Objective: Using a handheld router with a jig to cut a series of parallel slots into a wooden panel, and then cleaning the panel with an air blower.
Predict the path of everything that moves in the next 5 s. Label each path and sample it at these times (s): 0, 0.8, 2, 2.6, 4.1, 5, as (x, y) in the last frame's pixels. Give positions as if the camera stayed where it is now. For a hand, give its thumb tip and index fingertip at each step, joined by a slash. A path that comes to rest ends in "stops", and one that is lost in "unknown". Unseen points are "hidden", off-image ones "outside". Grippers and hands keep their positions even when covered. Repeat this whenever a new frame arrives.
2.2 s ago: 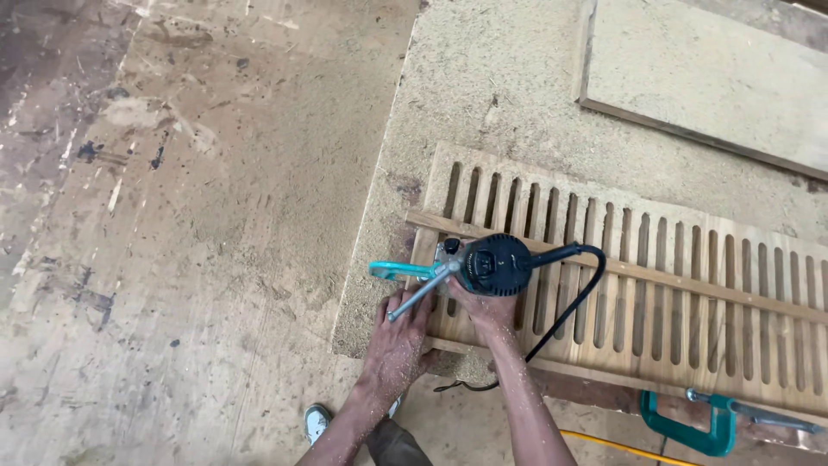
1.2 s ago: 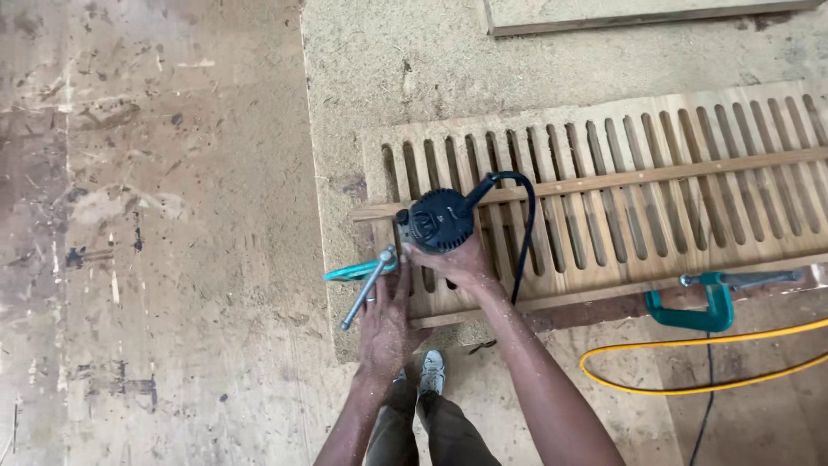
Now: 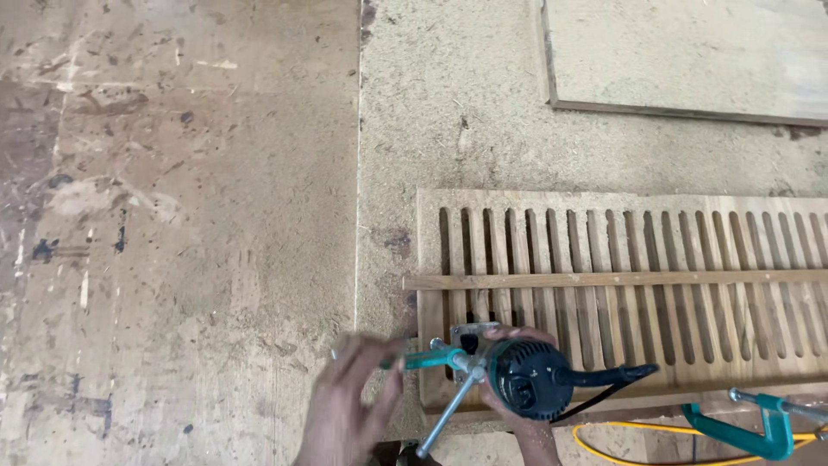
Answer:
black and teal handheld router: (514, 370) (523, 382) (526, 357) (527, 380) (504, 297) (514, 344)
left hand: (406, 366)/(412, 357) (412, 290)/(482, 301) (442, 417)/(436, 386) (473, 436)/(446, 375) (475, 382)/(459, 348) (468, 393)/(461, 357)
right hand: (511, 371)/(516, 337) (481, 378)/(516, 349) (485, 358)/(519, 323) (480, 373)/(503, 358) (451, 311)/(486, 286) (472, 361)/(496, 327)

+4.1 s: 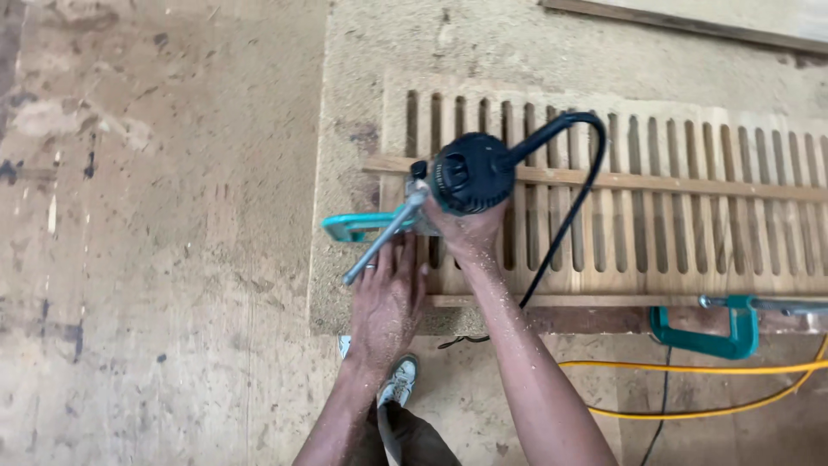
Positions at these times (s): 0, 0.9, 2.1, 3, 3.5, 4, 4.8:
black and teal handheld router: (464, 181) (468, 221) (467, 163) (465, 153) (466, 147) (476, 147) (493, 177)
left hand: (428, 270)/(414, 238) (419, 279)/(414, 244) (423, 250)/(417, 221) (427, 247)/(416, 221) (438, 236)/(434, 221) (454, 240)/(441, 213) (458, 263)/(442, 222)
right hand: (408, 198)/(444, 166) (422, 237)/(450, 202) (428, 168)/(451, 151) (426, 147)/(445, 139) (436, 144)/(449, 145) (447, 142)/(446, 132) (447, 186)/(469, 162)

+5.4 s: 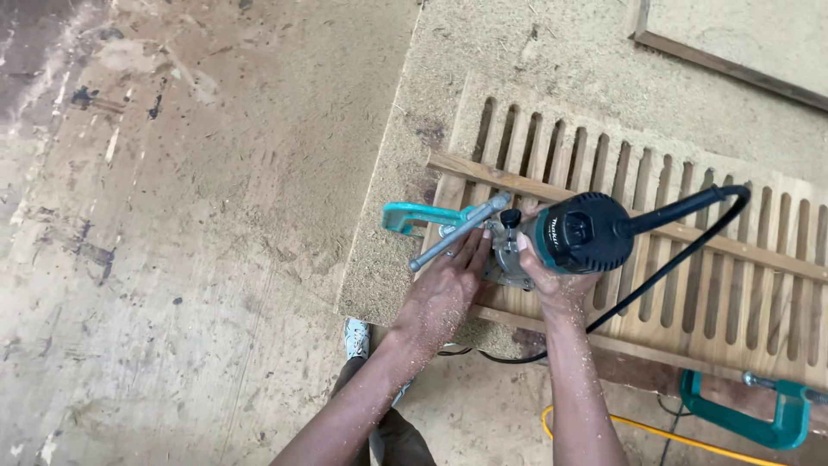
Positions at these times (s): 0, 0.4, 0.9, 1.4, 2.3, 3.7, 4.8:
black and teal handheld router: (564, 238) (563, 231) (564, 221) (565, 207) (548, 200) (556, 223) (532, 234)
left hand: (477, 284)/(488, 234) (473, 273)/(485, 234) (470, 258)/(496, 232) (482, 248)/(507, 210) (466, 255)/(486, 208) (507, 342)/(500, 221) (502, 334)/(501, 230)
right hand: (501, 231)/(542, 204) (498, 228)/(535, 206) (514, 213)/(541, 195) (498, 199)/(536, 176) (507, 226)/(543, 192) (494, 220)/(524, 209) (484, 234)/(511, 221)

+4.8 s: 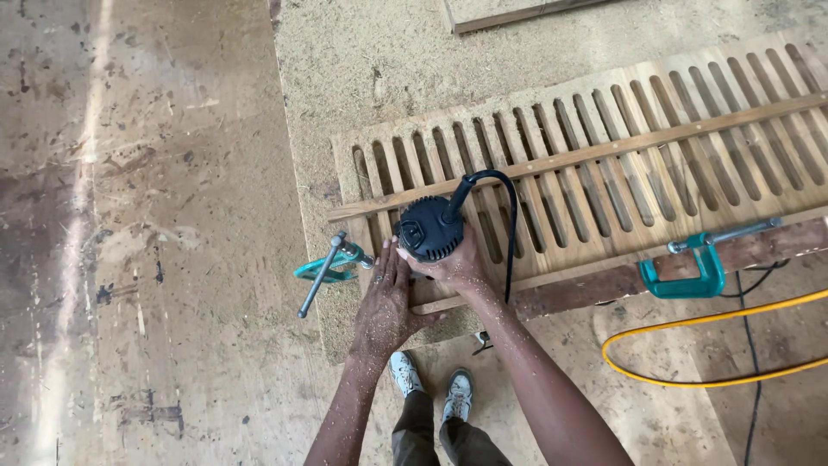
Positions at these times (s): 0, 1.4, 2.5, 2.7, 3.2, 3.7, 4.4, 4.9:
black and teal handheld router: (428, 232) (443, 245) (458, 242) (459, 248) (463, 250) (460, 258) (458, 244) (458, 220)
left hand: (449, 319)/(406, 241) (446, 323)/(409, 266) (440, 322)/(405, 251) (437, 322)/(405, 254) (434, 323)/(404, 255) (435, 323)/(405, 254) (431, 321)/(393, 248) (434, 326)/(395, 250)
right hand: (391, 251)/(408, 230) (416, 262)/(425, 259) (432, 267)/(424, 236) (430, 268)/(432, 234) (427, 286)/(436, 237) (418, 289)/(427, 243) (424, 280)/(429, 238) (409, 259)/(426, 214)

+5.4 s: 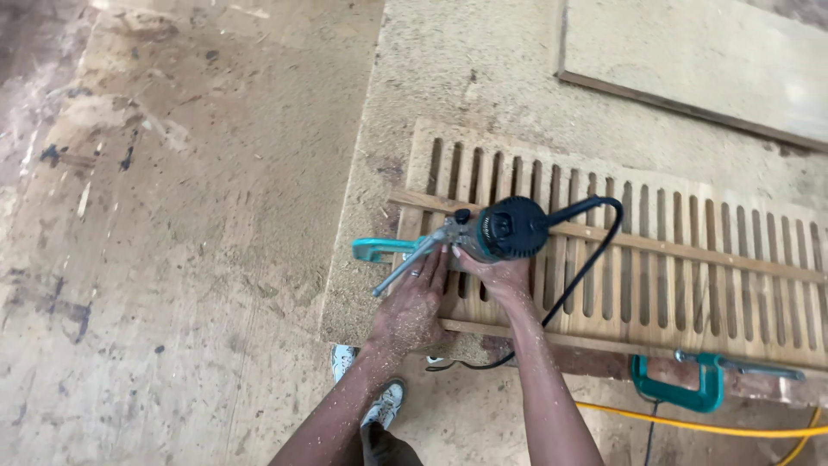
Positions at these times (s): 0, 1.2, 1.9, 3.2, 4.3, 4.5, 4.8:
black and teal handheld router: (502, 232) (494, 291) (493, 284) (507, 243) (495, 255) (498, 269) (498, 247)
left hand: (456, 340)/(447, 252) (449, 355)/(441, 295) (453, 349)/(441, 285) (449, 287)/(450, 246) (457, 358)/(450, 275) (468, 341)/(449, 283) (452, 297)/(451, 250)
right hand: (446, 247)/(474, 220) (451, 294)/(470, 260) (459, 267)/(482, 236) (461, 251)/(481, 218) (468, 285)/(484, 239) (462, 291)/(480, 245) (461, 268)/(480, 222)

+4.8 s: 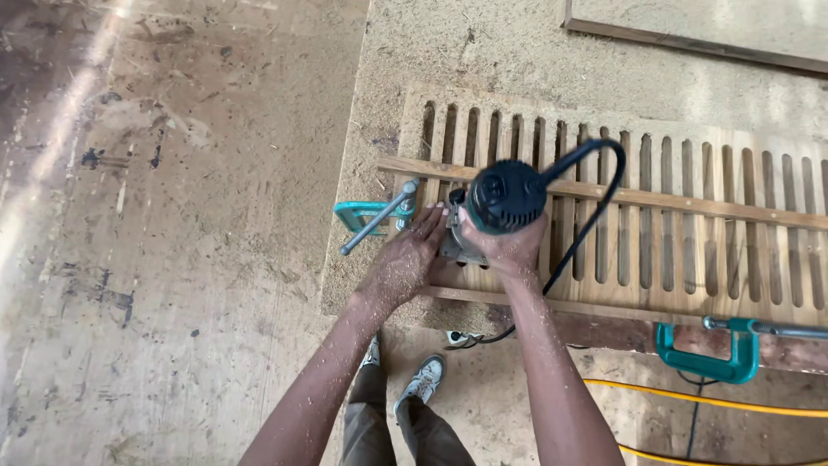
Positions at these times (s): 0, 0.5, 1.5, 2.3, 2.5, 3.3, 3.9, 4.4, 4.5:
black and teal handheld router: (495, 207) (496, 164) (508, 158) (520, 192) (523, 214) (519, 206) (515, 193) (519, 188) (519, 187)
left hand: (450, 263)/(447, 215) (453, 243)/(448, 207) (490, 234)/(477, 214) (484, 265)/(471, 221) (476, 272)/(468, 222) (470, 255)/(465, 209) (459, 237)/(464, 200) stops
right hand: (457, 232)/(474, 182) (458, 163)/(489, 143) (479, 147)/(499, 142) (476, 199)/(502, 181) (474, 223)/(497, 196) (473, 213)/(495, 187) (475, 197)/(488, 177) (477, 193)/(497, 173) (476, 191)/(498, 172)

